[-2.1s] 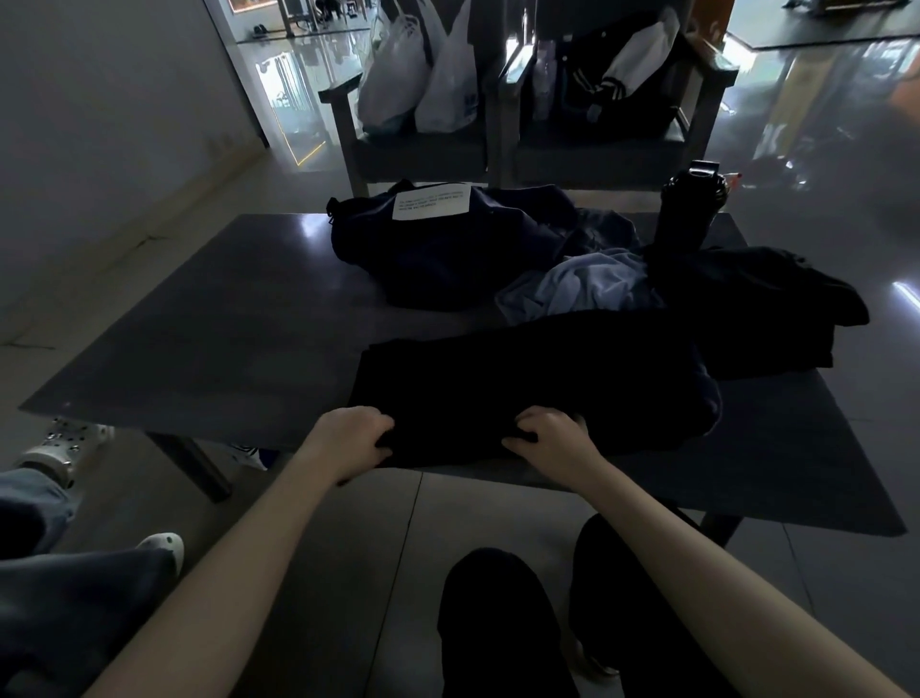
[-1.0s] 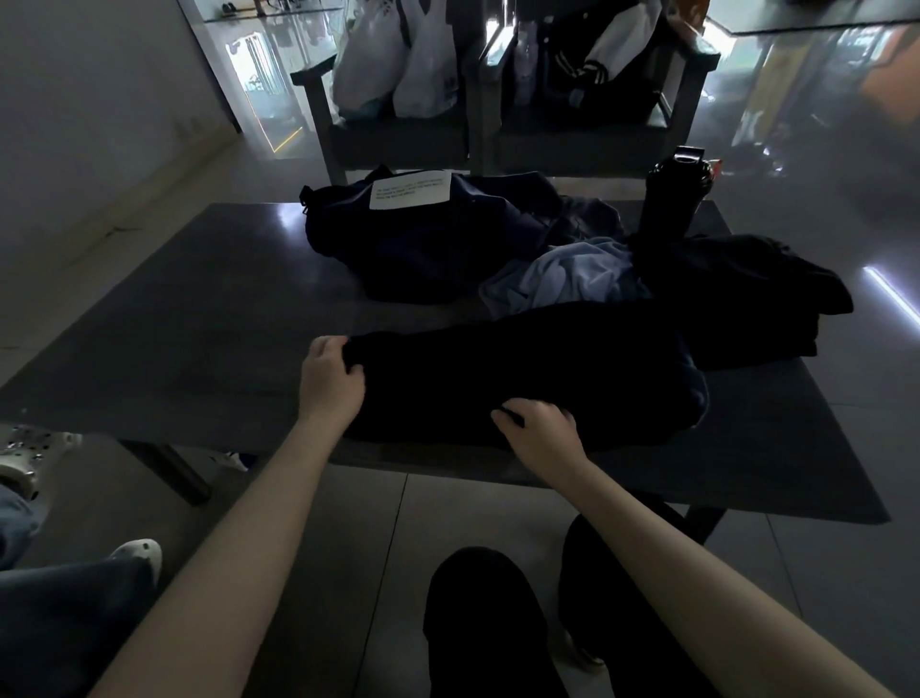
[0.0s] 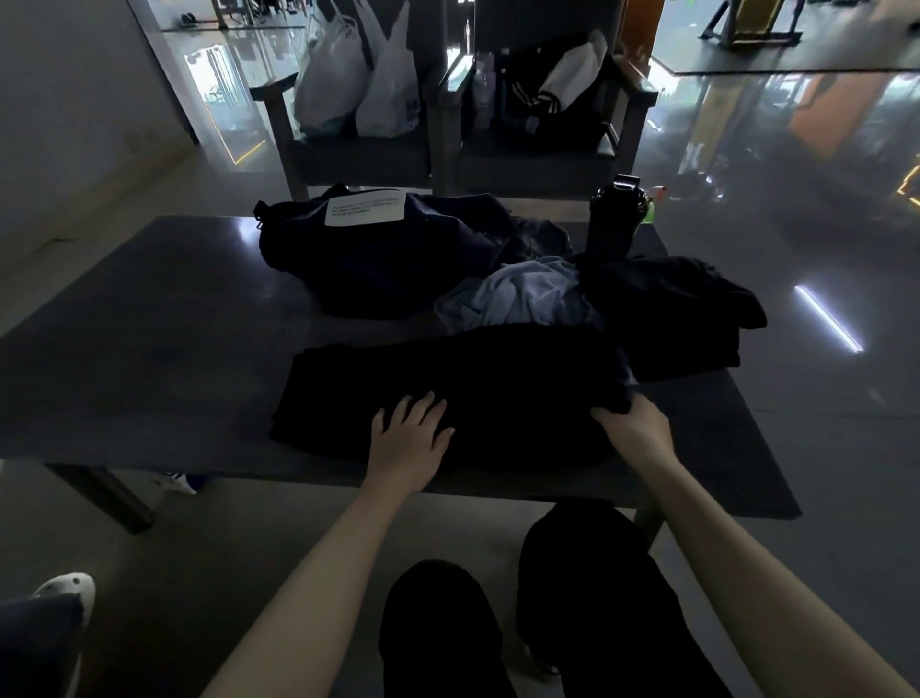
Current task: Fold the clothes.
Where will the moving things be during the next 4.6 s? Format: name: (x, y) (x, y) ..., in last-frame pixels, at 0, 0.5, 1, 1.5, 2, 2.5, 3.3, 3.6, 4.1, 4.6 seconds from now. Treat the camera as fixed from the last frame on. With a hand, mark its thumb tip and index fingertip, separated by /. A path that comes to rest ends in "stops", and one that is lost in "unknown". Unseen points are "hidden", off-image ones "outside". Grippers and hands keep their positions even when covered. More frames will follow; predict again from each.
black garment: (460, 394) (482, 407) (421, 418) (421, 426) (410, 412) (413, 416) (402, 400) (401, 398) (403, 377) (408, 389)
left hand: (448, 425)/(442, 396) (451, 431)/(433, 403) (400, 420)/(392, 396) (393, 420)/(391, 412) (398, 424)/(393, 393) (379, 510)/(387, 449) (325, 400)/(329, 387) (338, 409)/(335, 392) (349, 349)/(348, 346) (356, 381)/(322, 366)
right hand: (596, 404)/(611, 400) (629, 365)/(638, 360) (439, 430)/(452, 406) (440, 414)/(446, 369) (423, 409)/(452, 368) (454, 450)/(462, 400) (467, 400)/(468, 403) (455, 363)/(455, 362) (463, 359)/(456, 358) (462, 360)/(474, 359)

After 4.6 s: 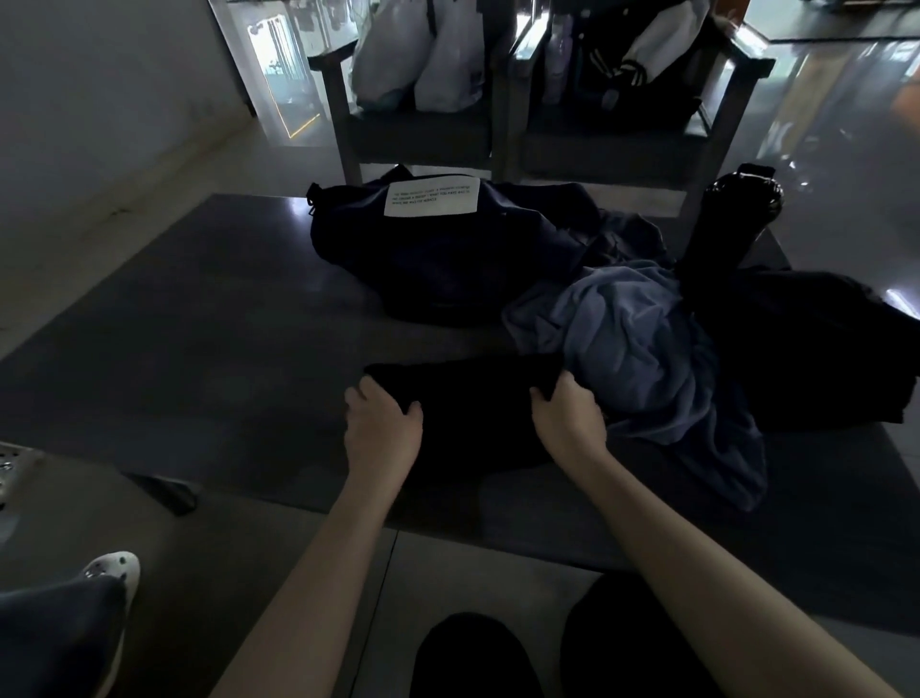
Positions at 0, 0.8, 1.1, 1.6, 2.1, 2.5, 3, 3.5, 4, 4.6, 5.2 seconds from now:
black garment: (471, 414) (482, 437) (471, 463) (474, 479) (531, 460) (731, 387) (837, 304) (812, 325) (826, 322) (849, 312) (851, 295)
left hand: (412, 402)/(374, 380) (458, 414)/(444, 379) (425, 430)/(363, 437) (449, 456)/(404, 453) (502, 413)/(466, 389) (706, 345)/(652, 331) (800, 278)/(727, 275) (799, 286)/(717, 288) (816, 293)/(738, 297) (835, 330)/(797, 292) (894, 383)/(818, 273)
right hand: (538, 385)/(550, 384) (503, 431)/(531, 412) (495, 469)/(536, 451) (504, 471)/(528, 446) (567, 420)/(569, 401) (771, 354)/(773, 338) (884, 270)/(888, 265) (846, 310)/(874, 286) (865, 309)/(895, 304) (898, 259)/(868, 303) (887, 240)/(861, 267)

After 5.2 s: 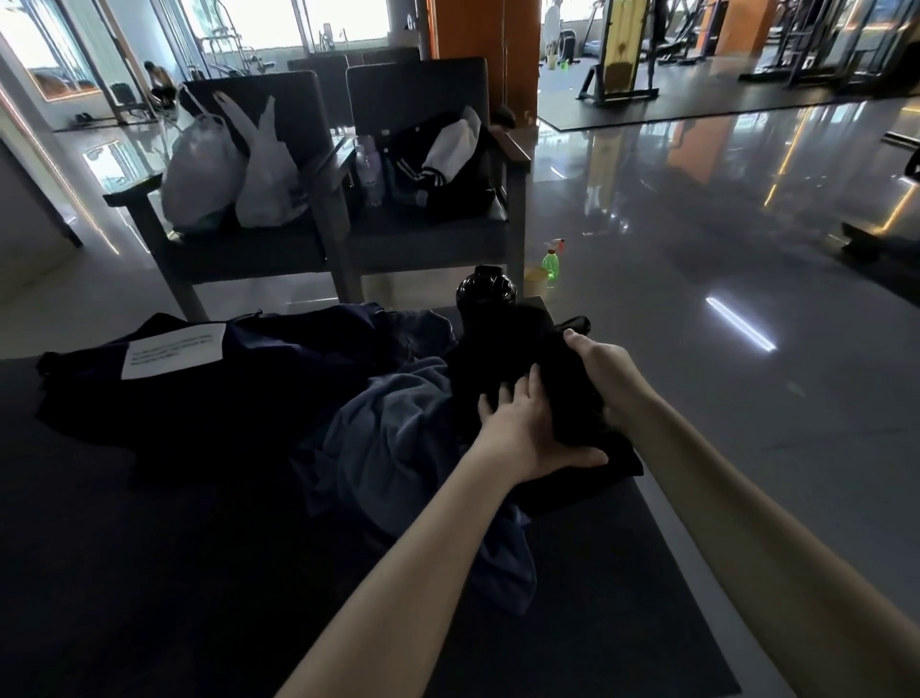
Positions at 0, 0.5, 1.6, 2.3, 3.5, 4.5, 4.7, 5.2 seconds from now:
black garment: (553, 381) (562, 409) (557, 377) (538, 374) (218, 245) (206, 306) (181, 292) (106, 339)
navy duffel bag with white labels: (213, 389) (213, 389) (213, 389) (213, 389) (208, 373) (257, 391) (244, 374) (240, 372)
left hand: (599, 455)/(534, 362) (518, 377)/(514, 386) (568, 375)/(542, 334) (501, 343)/(505, 329) (122, 302)/(147, 308) (139, 322)/(159, 322) (141, 291)/(152, 303) (154, 308)/(176, 296)
right hand: (561, 333)/(552, 357) (594, 345)/(587, 358) (537, 326)/(519, 353) (534, 348)/(541, 339) (213, 220)/(226, 200) (196, 308)/(191, 278) (170, 290)/(161, 262) (121, 321)/(98, 310)

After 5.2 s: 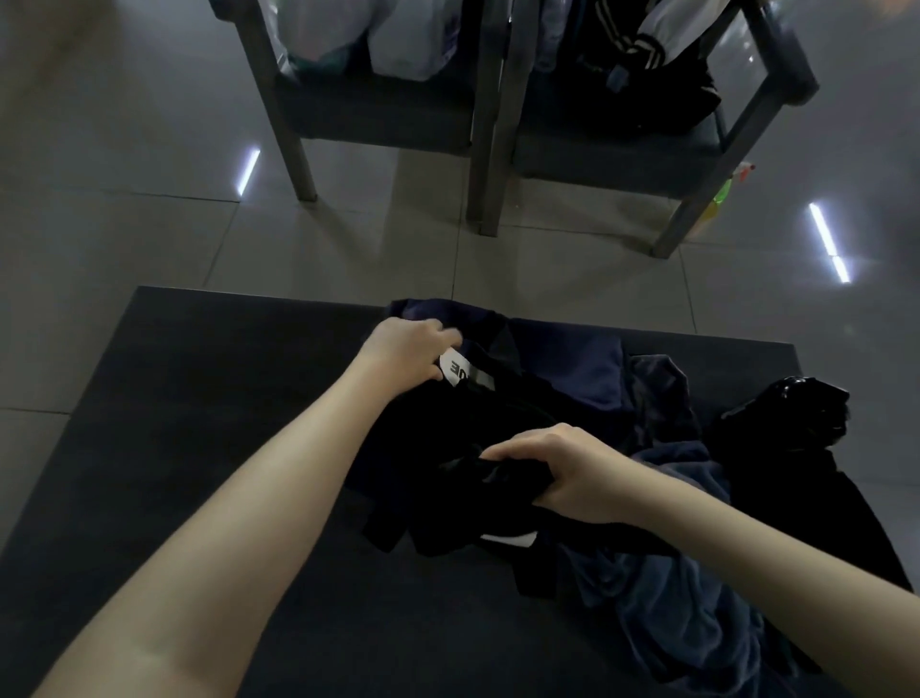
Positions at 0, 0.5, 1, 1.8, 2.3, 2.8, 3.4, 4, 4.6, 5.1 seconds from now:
black garment: (489, 496) (479, 489) (439, 450) (423, 437) (443, 433) stops
black folded garment: (822, 533) (822, 533) (822, 533) (822, 533) (822, 533) (822, 533) (822, 533) (774, 550) (774, 554) (786, 568)
navy duffel bag with white labels: (496, 414) (494, 410) (479, 411) (470, 409) (465, 413) (430, 411) stops
left hand: (443, 363)/(453, 335) (440, 298)/(434, 309) (437, 314)/(431, 322) (425, 330)/(419, 337) (419, 345)/(414, 353) (525, 374)/(527, 379) (776, 515)/(763, 529) (808, 545)/(763, 486) (796, 538)/(757, 483) (792, 537)/(765, 487)
right hand: (515, 491)/(475, 456) (488, 477)/(452, 445) (460, 455)/(428, 410) (452, 428)/(451, 389) (483, 421)/(493, 392) (610, 448)/(607, 425) (887, 569)/(864, 544) (852, 547)/(863, 532) (841, 536)/(847, 519) (855, 554)/(846, 528)

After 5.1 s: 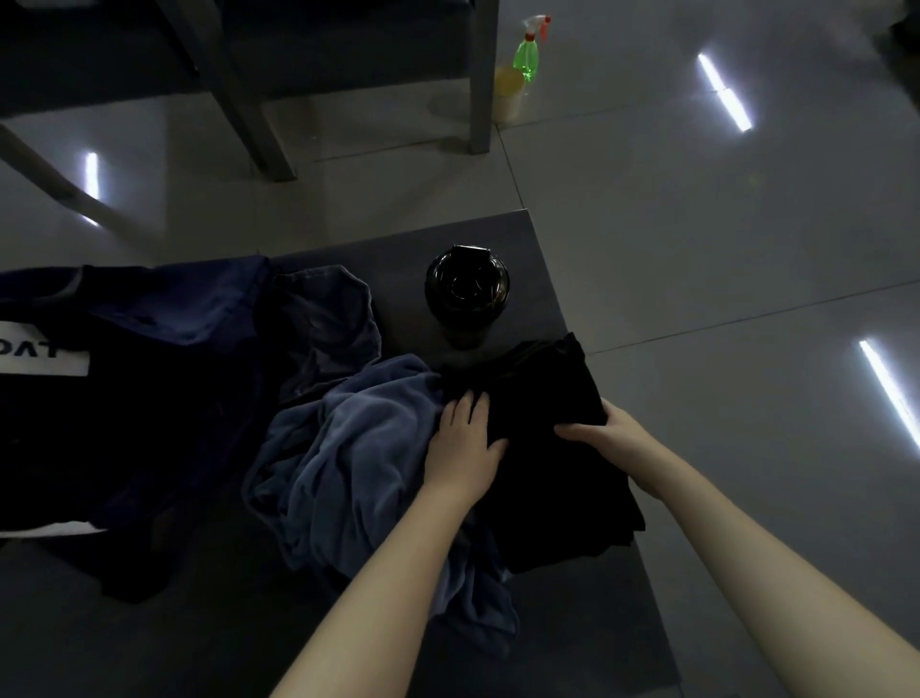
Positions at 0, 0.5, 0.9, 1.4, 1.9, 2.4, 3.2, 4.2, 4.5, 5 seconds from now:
black folded garment: (549, 455) (540, 465) (301, 477) outside outside outside outside outside outside outside
navy duffel bag with white labels: (122, 410) (122, 410) (122, 410) (103, 410) (124, 414) (142, 410) (129, 411) (110, 412) (82, 420) (67, 424)
left hand: (503, 430)/(481, 383) (412, 428)/(414, 400) (53, 437)/(76, 423) outside outside outside outside outside outside outside
right hand: (552, 430)/(559, 402) (547, 443)/(543, 372) (275, 444)/(286, 352) outside outside outside (16, 472)/(4, 412) outside outside outside

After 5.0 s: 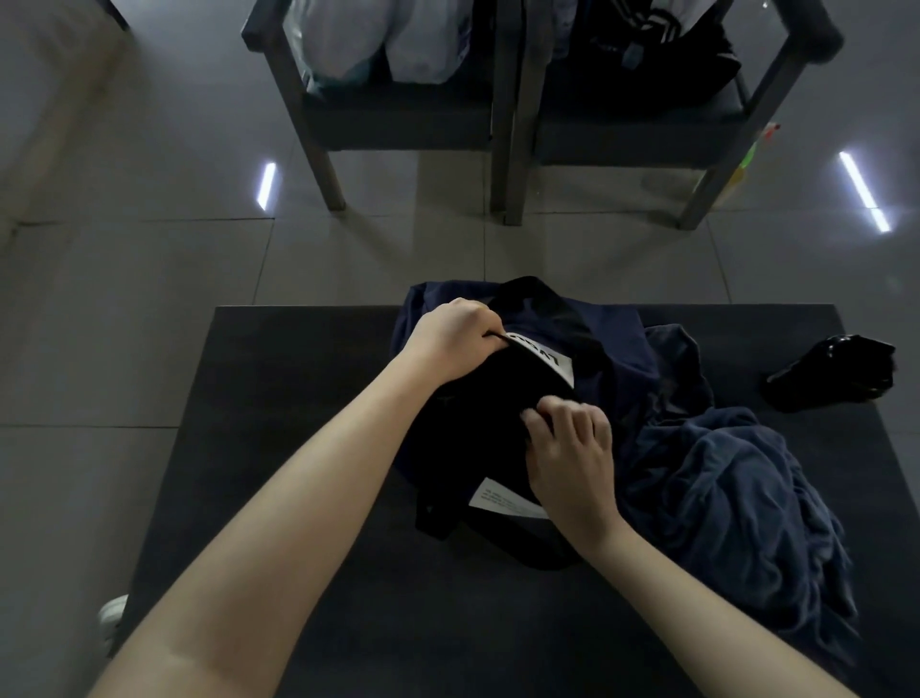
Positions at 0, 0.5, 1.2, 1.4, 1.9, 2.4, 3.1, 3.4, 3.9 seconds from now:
black folded garment: (486, 425) (482, 418) (553, 433) stops
left hand: (504, 333)/(505, 332) (498, 335)/(501, 334) (512, 351)/(516, 330) (554, 383)/(560, 365) (634, 464)/(634, 441) (566, 480)/(575, 417) (531, 441)/(536, 444) (526, 438)/(529, 443) (539, 423)/(545, 414)
right hand: (539, 435)/(531, 411) (509, 485)/(512, 432) (606, 466)/(600, 435) (649, 468)/(643, 436) (761, 513)/(749, 478) (628, 423)/(616, 399) (572, 386)/(584, 378) (574, 377)/(584, 368) (630, 362)/(607, 354)

